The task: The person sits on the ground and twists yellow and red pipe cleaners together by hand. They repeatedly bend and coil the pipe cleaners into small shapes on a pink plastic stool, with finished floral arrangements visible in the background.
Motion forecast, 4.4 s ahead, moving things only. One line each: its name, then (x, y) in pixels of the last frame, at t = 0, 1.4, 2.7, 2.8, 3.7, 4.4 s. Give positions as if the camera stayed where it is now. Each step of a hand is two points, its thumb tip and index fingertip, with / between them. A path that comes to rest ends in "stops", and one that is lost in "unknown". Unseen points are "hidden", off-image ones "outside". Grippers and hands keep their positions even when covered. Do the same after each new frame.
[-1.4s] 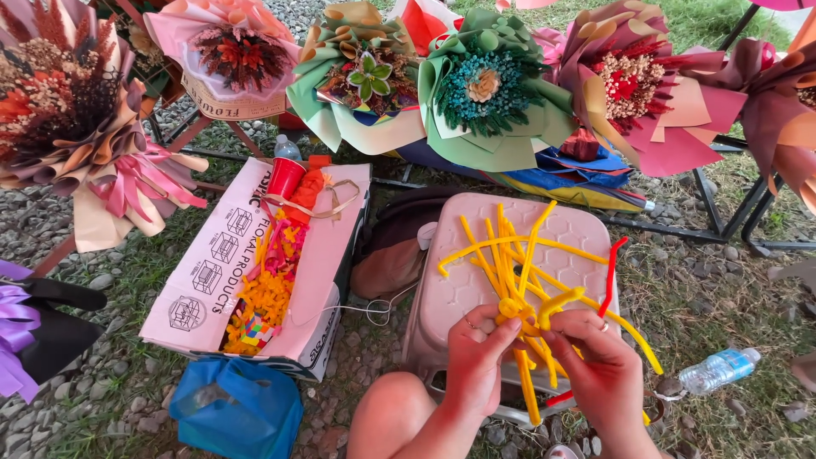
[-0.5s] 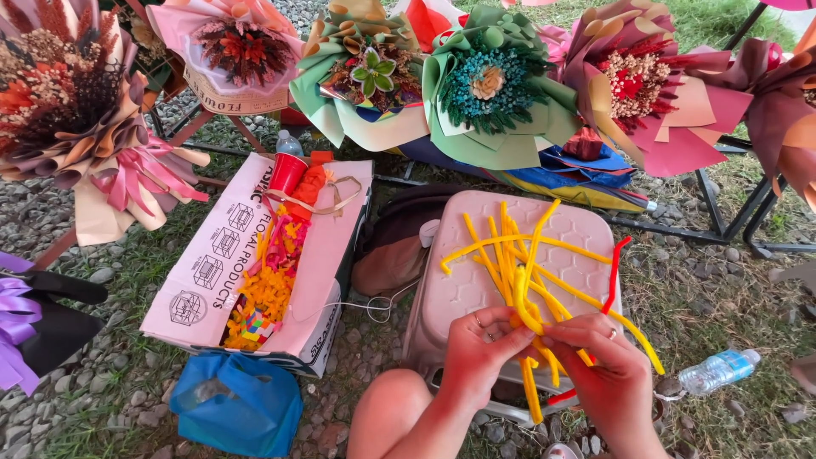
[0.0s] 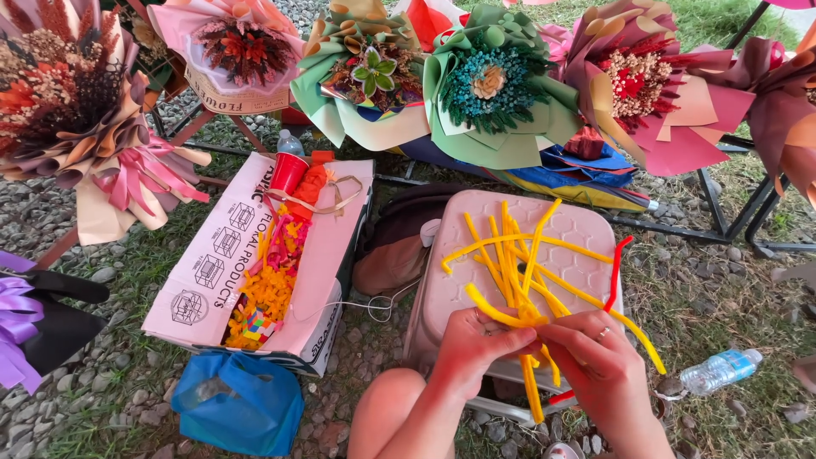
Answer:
yellow pipe cleaner: (525, 321) (519, 310) (535, 332) (544, 326) (551, 357) (550, 334)
left hand: (531, 334)/(534, 320) (524, 316)/(518, 308) (551, 347)/(515, 288) (552, 343)/(512, 289) (561, 366)/(556, 361) (560, 342)/(553, 335)
right hand: (546, 340)/(541, 331) (541, 331)/(541, 322) (553, 328)/(552, 323) (570, 318)/(560, 322) (571, 340)/(552, 318) (569, 323)/(571, 325)

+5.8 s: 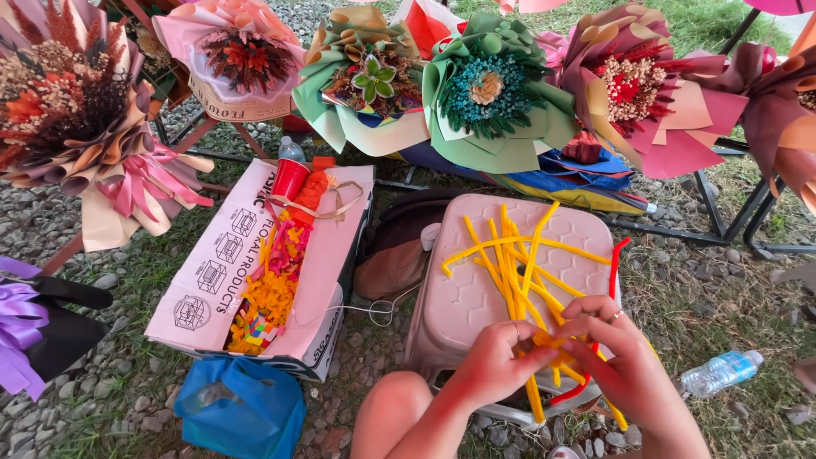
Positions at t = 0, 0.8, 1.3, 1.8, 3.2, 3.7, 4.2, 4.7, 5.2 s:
yellow pipe cleaner: (548, 343) (544, 331) (547, 359) (540, 333) (531, 324) (538, 339) (526, 367) (548, 392) (536, 363)
left hand: (559, 349)/(555, 351) (541, 340)/(544, 331) (551, 367)/(556, 365) (543, 339)/(542, 330) (529, 339)/(530, 316) (544, 350)/(548, 336) (535, 362)/(526, 357) (547, 393)/(553, 379) (534, 366)/(534, 353)
right hand: (569, 342)/(556, 346) (558, 328)/(562, 324) (556, 352)/(554, 355) (555, 329)/(560, 330) (546, 342)/(547, 341) (559, 353)/(556, 346) (562, 374)/(548, 360) (554, 380)/(555, 380) (557, 365)/(553, 354)

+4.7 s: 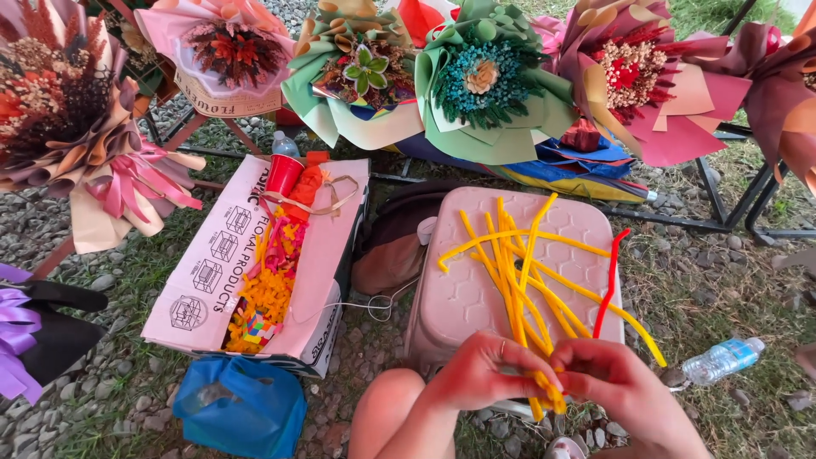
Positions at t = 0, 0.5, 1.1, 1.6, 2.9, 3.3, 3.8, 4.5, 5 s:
yellow pipe cleaner: (548, 391) (535, 363) (537, 339) (534, 347) (510, 330) (530, 319) (521, 326) (265, 295) (265, 297)
left hand: (547, 393)/(553, 379) (534, 365)/(533, 352) (530, 343)/(539, 330) (533, 350)/(541, 344) (515, 346)/(515, 315) (524, 330)/(523, 313) (521, 330)/(514, 323) (283, 300)/(276, 298) (278, 297)/(280, 295)
right hand: (554, 379)/(555, 378) (557, 365)/(553, 354) (560, 327)/(549, 314) (546, 343)/(544, 346) (529, 338)/(526, 327) (547, 325)/(541, 323) (542, 335)/(542, 329) (553, 314)/(546, 294) (541, 316)/(538, 309)

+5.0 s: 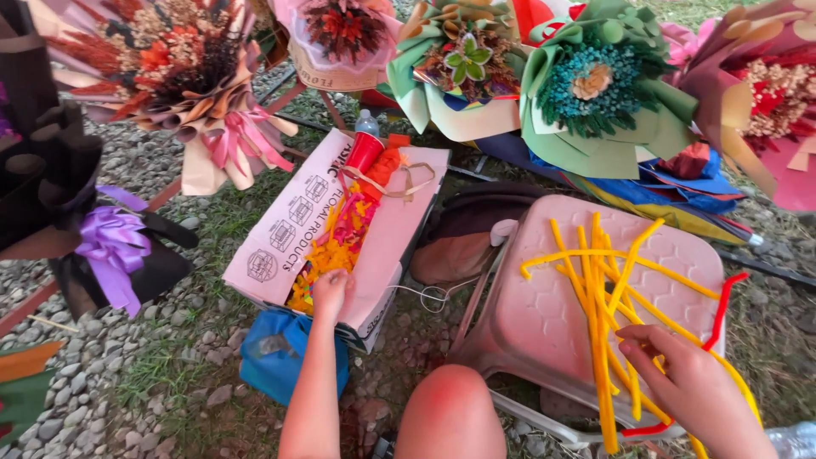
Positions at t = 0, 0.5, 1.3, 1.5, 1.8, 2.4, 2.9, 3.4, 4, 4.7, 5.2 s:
yellow pipe cleaner: hidden hidden (609, 357) (611, 356) (609, 358) (620, 341) (615, 280) (564, 240) (535, 309) (679, 350) (678, 355)
left hand: (344, 272)/(345, 270) (561, 307)/(573, 301) (598, 354)/(598, 346) (602, 353)/(593, 349) (599, 350)/(605, 341) (613, 327)/(622, 322) (619, 283)/(638, 280) (565, 232)/(569, 227) (621, 345)/(617, 327) (663, 358)/(671, 342) (675, 370)/(683, 352)
right hand: (627, 351)/(623, 343) (615, 346)/(636, 355) (611, 343)/(606, 338) (616, 345)/(610, 343) (615, 369)/(604, 336) (632, 373)/(615, 356) (597, 356)/(606, 342) (636, 350)/(632, 342) (644, 359)/(642, 351) (692, 363)/(678, 358) (676, 368)/(674, 356)

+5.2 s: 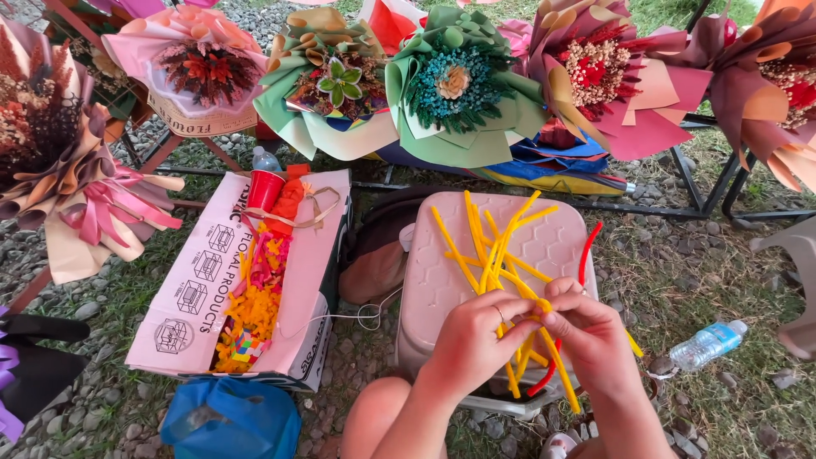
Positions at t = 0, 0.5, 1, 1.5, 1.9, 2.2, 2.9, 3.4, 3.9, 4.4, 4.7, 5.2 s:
yellow pipe cleaner: (541, 309) (553, 323) (550, 326) (542, 326) (568, 330) (561, 335) (563, 368) (545, 331) (549, 335) (568, 316) (564, 312) (548, 308)
left hand: (536, 324)/(538, 306) (548, 336)/(549, 326) (544, 335)/(544, 333) (537, 337)/(533, 340) (557, 343)/(551, 346) (553, 342)/(553, 345) (565, 386)/(564, 381) (549, 346)/(535, 338) (551, 339)/(541, 346) (561, 324)/(563, 311) (555, 325)/(557, 307) (544, 318)/(546, 304)
right hand: (546, 320)/(542, 310) (554, 331)/(553, 329) (552, 328)/(550, 322) (557, 327)/(563, 334) (563, 331)/(568, 334) (562, 333)/(567, 340) (567, 376)/(568, 374) (562, 358)/(559, 359) (573, 358)/(566, 356) (594, 315)/(597, 319) (587, 320)/(581, 317) (554, 329)/(563, 322)

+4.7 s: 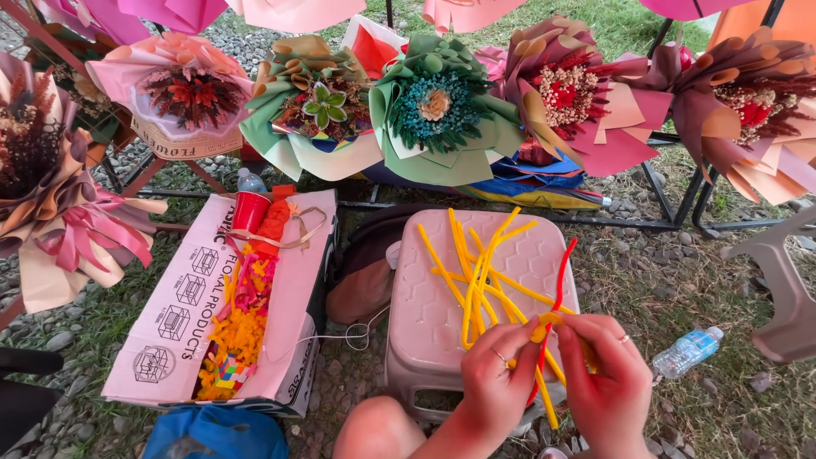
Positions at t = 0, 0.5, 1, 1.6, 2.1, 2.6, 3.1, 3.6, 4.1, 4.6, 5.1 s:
yellow pipe cleaner: (544, 324) (529, 321) (519, 315) (540, 341) (535, 347) (539, 351) (534, 348) (540, 360) (529, 353) stops
left hand: (536, 337)/(537, 319) (525, 330)/(527, 316) (524, 329)/(527, 317) (538, 344)/(538, 338) (537, 357)/(540, 347) (540, 361)/(538, 354) (530, 352)/(528, 348) (538, 375)/(535, 372) (536, 366)/(524, 366) (529, 349)/(525, 350) (525, 352)/(524, 342)
right hand: (566, 331)/(561, 328) (535, 341)/(544, 334) (530, 345)/(531, 323) (558, 342)/(558, 350) (568, 349)/(549, 357) (558, 362)/(553, 352) (560, 363)/(555, 340) (566, 381)/(555, 372) (555, 370)/(548, 358) (531, 370)/(521, 346) (543, 369)/(536, 364)

